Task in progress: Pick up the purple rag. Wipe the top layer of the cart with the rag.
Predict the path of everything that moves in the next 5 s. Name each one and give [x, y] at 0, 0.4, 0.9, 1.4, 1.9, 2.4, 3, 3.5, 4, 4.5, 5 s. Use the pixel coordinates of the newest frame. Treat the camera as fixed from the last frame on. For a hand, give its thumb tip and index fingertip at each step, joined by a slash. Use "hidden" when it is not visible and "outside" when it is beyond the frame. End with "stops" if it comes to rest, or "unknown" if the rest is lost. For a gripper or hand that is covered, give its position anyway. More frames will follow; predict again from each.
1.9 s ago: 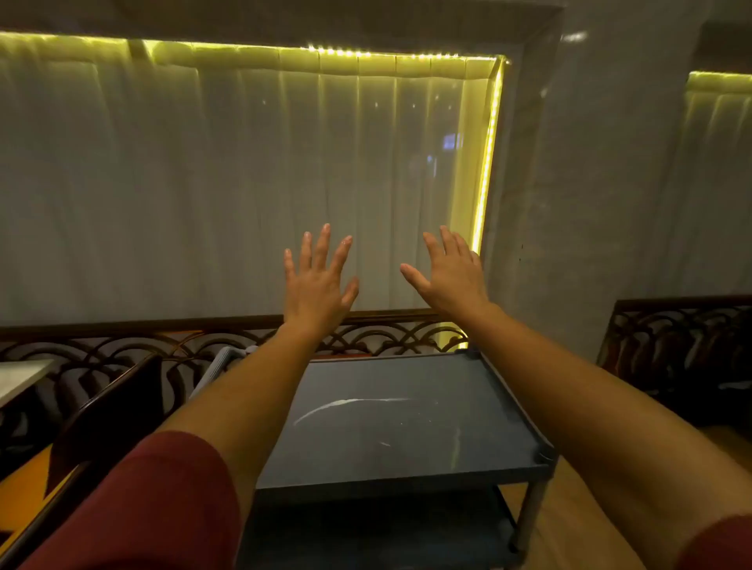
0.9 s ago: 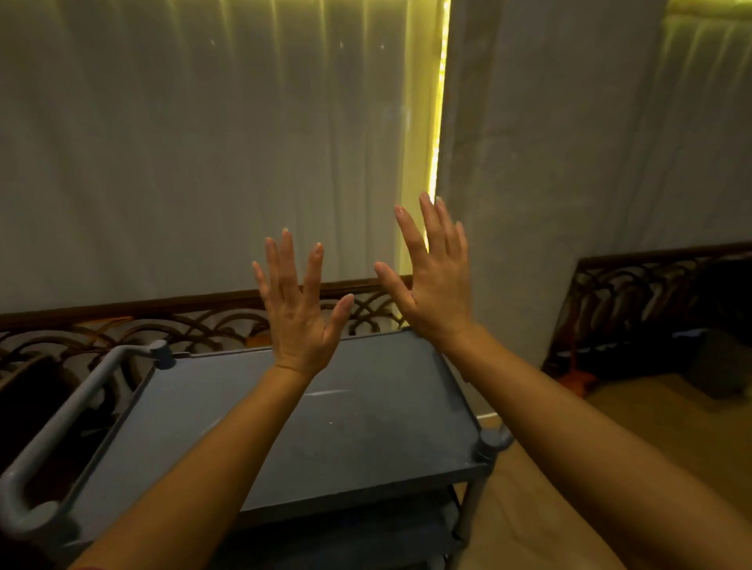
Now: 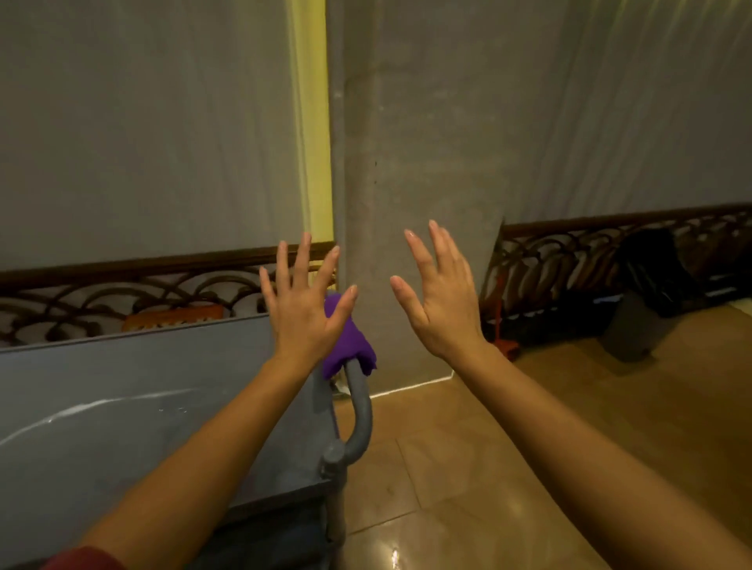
purple rag: [349, 342] [349, 342] [349, 342] [348, 334] [347, 326] [361, 332] [340, 387] [292, 415] [181, 392] [165, 429] [240, 425]
left hand: [353, 288]/[333, 247] [359, 292]/[333, 261] [335, 317]/[294, 309] [368, 321]/[322, 327] [351, 330]/[330, 322] [361, 315]/[340, 291] [328, 382]/[281, 384] [235, 397]/[219, 364] [124, 384]/[110, 349] [68, 458]/[28, 413] [66, 495]/[39, 452]
right hand: [394, 277]/[410, 230] [382, 273]/[382, 240] [331, 294]/[323, 276] [336, 309]/[321, 305] [333, 296]/[330, 288] [379, 321]/[341, 325] [344, 368]/[320, 364] [274, 411]/[238, 387] [165, 380]/[143, 358] [151, 412]/[155, 381] [225, 445]/[231, 409]

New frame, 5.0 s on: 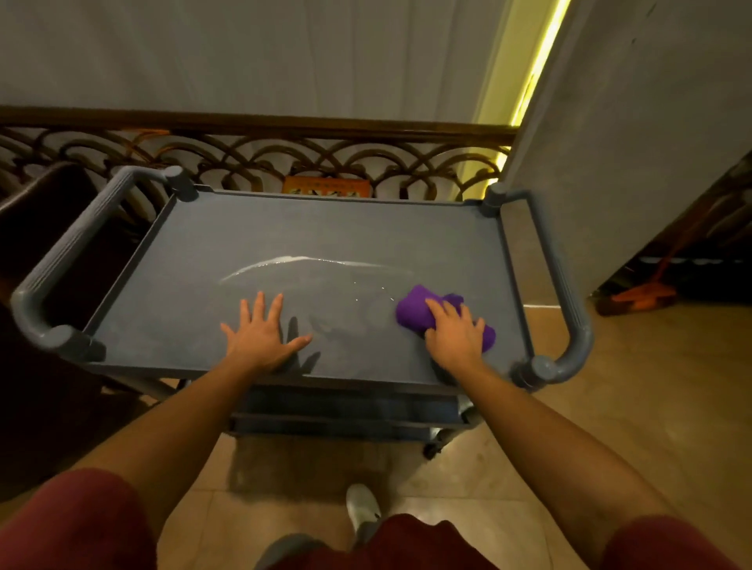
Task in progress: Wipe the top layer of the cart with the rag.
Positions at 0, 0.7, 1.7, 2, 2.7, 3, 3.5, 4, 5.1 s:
purple rag: [435, 315] [452, 324] [411, 310] [428, 292] [330, 255] [375, 252] [267, 245] [220, 247] [219, 311]
left hand: [310, 336]/[280, 293] [288, 366]/[253, 320] [261, 348]/[221, 306] [257, 348]/[208, 305] [262, 340]/[209, 299] [214, 337]/[174, 299] [180, 356]/[144, 306] [164, 350]/[132, 307] [165, 360]/[122, 315]
right hand: [428, 330]/[431, 298] [445, 341]/[461, 325] [392, 311]/[434, 299] [434, 286]/[461, 272] [321, 255]/[335, 233] [373, 236]/[398, 223] [262, 247]/[270, 223] [214, 251]/[229, 226] [193, 275]/[231, 269]

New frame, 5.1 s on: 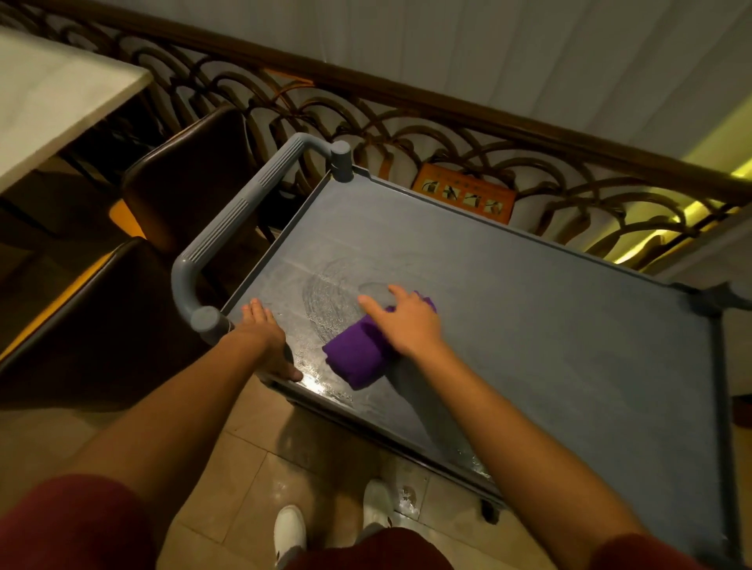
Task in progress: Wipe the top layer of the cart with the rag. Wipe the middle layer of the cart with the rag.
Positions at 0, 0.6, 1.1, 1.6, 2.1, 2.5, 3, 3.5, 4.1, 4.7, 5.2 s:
purple rag: [371, 343] [450, 382] [481, 400] [505, 416] [685, 498] [498, 383] [389, 304] [325, 361] [510, 424] outside outside
left hand: [300, 374]/[265, 306] [310, 383]/[268, 310] [380, 409]/[341, 350] [413, 438]/[353, 366] [429, 435]/[359, 369] [419, 423]/[360, 381] [308, 415]/[278, 335] [275, 408]/[282, 339] [316, 408]/[305, 377] outside/[471, 547] outside
right hand: [361, 301]/[389, 292] [434, 382]/[438, 358] [451, 386]/[490, 378] [505, 434]/[506, 404] [670, 496]/[700, 476] [481, 386]/[496, 367] [374, 307]/[391, 289] [329, 371]/[306, 359] [514, 433]/[526, 392] [477, 544]/[493, 540] outside

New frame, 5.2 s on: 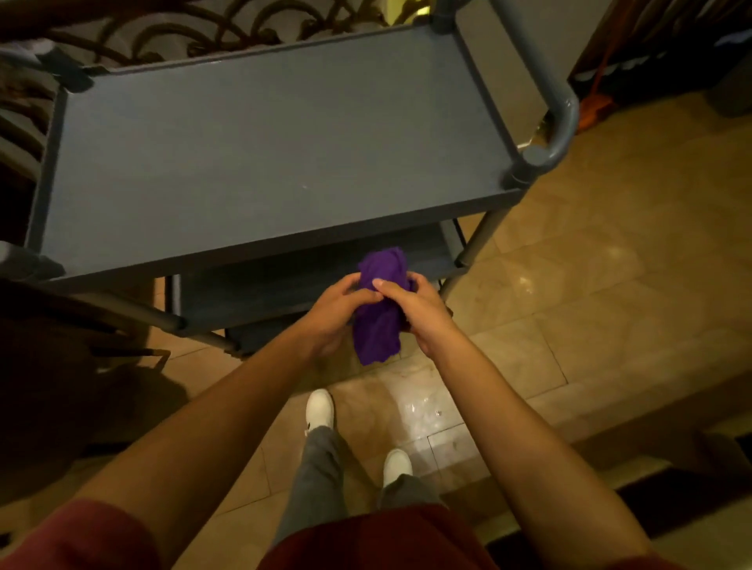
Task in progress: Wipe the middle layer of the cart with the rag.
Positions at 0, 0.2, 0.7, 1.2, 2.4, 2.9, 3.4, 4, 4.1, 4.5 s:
purple rag: [381, 307] [393, 309] [385, 295] [378, 273] [351, 229] [352, 214] [378, 188] [358, 191] [329, 194] [296, 205]
left hand: [385, 299]/[382, 278] [385, 296]/[377, 290] [389, 291]/[388, 278] [380, 269]/[382, 264] [338, 215]/[333, 210] unknown
right hand: [375, 281]/[390, 276] [400, 287]/[394, 286] [407, 271]/[428, 269] [391, 264]/[377, 259] [343, 220]/[348, 209] [351, 215]/[350, 202] [377, 189]/[384, 181] [345, 200]/[357, 185] [316, 203]/[325, 190] [283, 210]/[288, 199]

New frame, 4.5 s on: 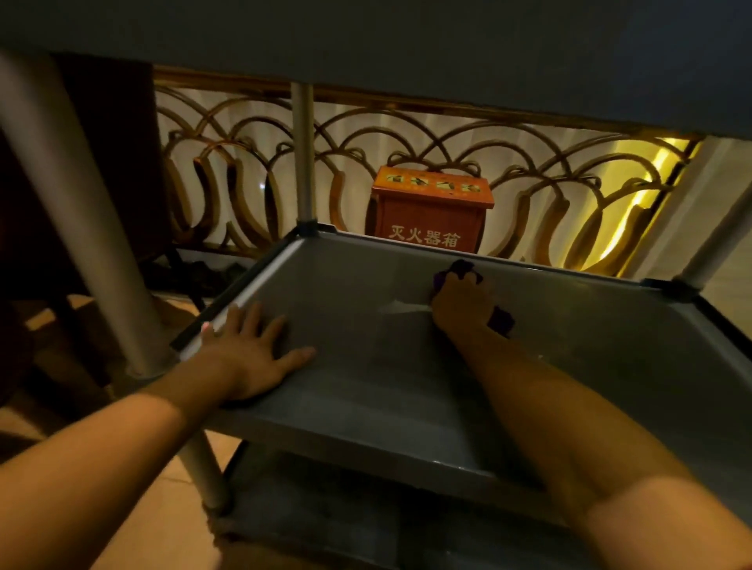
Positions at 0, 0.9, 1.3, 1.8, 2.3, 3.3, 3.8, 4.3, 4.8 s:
purple rag: [469, 294] [366, 322] [392, 401] [448, 423] [482, 351] [554, 378] [631, 453] outside [680, 418]
left hand: [312, 345]/[282, 311] [308, 362]/[272, 323] [311, 357]/[279, 320] [335, 355]/[300, 323] [401, 361]/[374, 327] [453, 378]/[399, 342] [446, 379]/[395, 342] [456, 376]/[394, 345] [442, 369]/[384, 340]
right hand: [446, 293]/[457, 283] [374, 330]/[350, 315] [430, 382]/[390, 386] [489, 418]/[462, 438] [503, 335]/[472, 332] [582, 358]/[564, 338] [682, 439]/[635, 423] outside [706, 431]/[671, 406]

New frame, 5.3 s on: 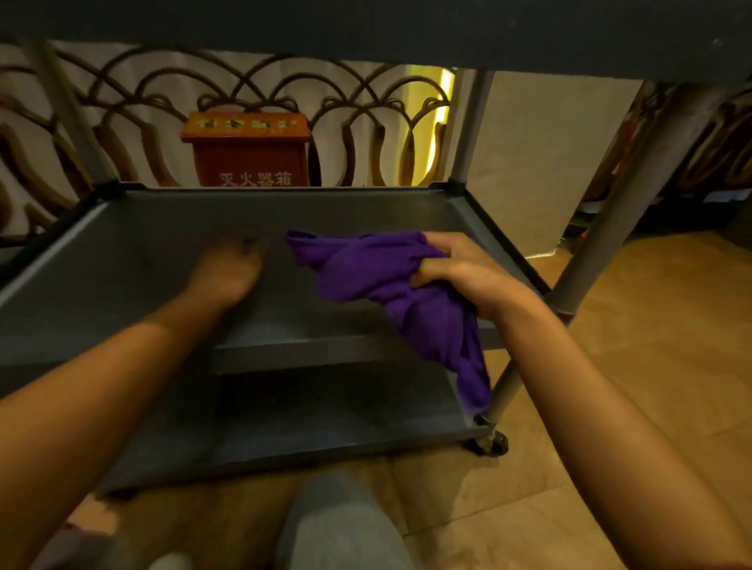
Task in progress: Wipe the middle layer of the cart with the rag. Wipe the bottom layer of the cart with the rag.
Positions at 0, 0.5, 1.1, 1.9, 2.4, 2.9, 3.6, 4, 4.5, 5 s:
purple rag: [399, 291] [311, 439] [299, 446] [305, 423] [329, 372] [360, 339] [339, 331] [244, 345] [213, 356] [208, 402]
left hand: [262, 242]/[258, 244] [260, 385]/[286, 394] [284, 418]/[283, 409] [303, 397]/[297, 387] [242, 386]/[226, 360] [214, 401]/[182, 375] [206, 414]/[178, 382] [200, 417]/[169, 382] [183, 448]/[149, 407] [184, 456]/[148, 425]
right hand: [409, 276]/[387, 248] [305, 392]/[284, 381] [292, 402]/[286, 404] [296, 419]/[299, 404] [327, 361]/[328, 353] [346, 346]/[355, 333] [340, 332]/[346, 317] [245, 358]/[242, 331] [215, 361]/[219, 341] [234, 399]/[211, 400]

